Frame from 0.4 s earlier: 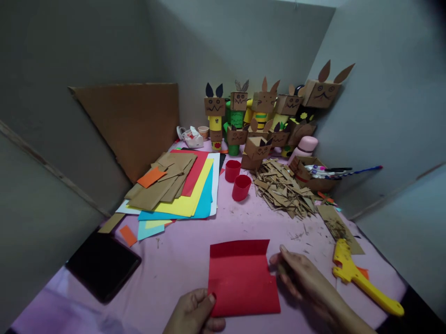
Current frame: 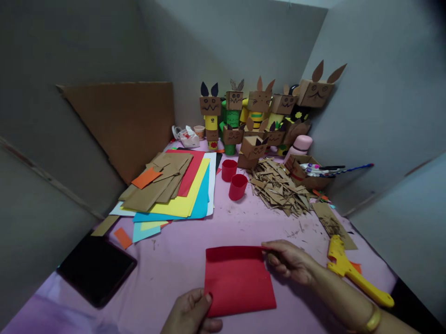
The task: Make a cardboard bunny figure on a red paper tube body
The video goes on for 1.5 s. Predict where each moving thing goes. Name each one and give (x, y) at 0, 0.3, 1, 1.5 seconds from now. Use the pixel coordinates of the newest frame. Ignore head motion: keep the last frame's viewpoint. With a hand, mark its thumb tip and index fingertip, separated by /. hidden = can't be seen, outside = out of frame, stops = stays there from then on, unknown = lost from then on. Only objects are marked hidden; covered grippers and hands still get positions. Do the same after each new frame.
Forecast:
left hand: (217, 288)/(215, 305) (218, 287)/(218, 300) (219, 290)/(219, 293) (214, 270)/(218, 285)
right hand: (262, 244)/(266, 255) (264, 257)/(271, 268) (264, 268)/(270, 278) (264, 267)/(270, 277)

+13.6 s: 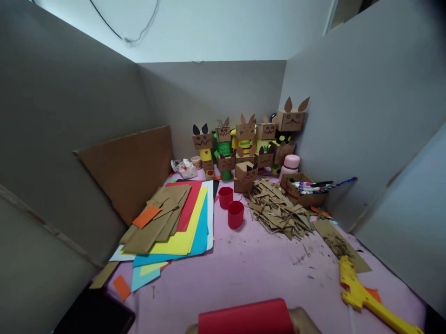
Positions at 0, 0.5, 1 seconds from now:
folded red paper sheet: hidden outside (240, 323)

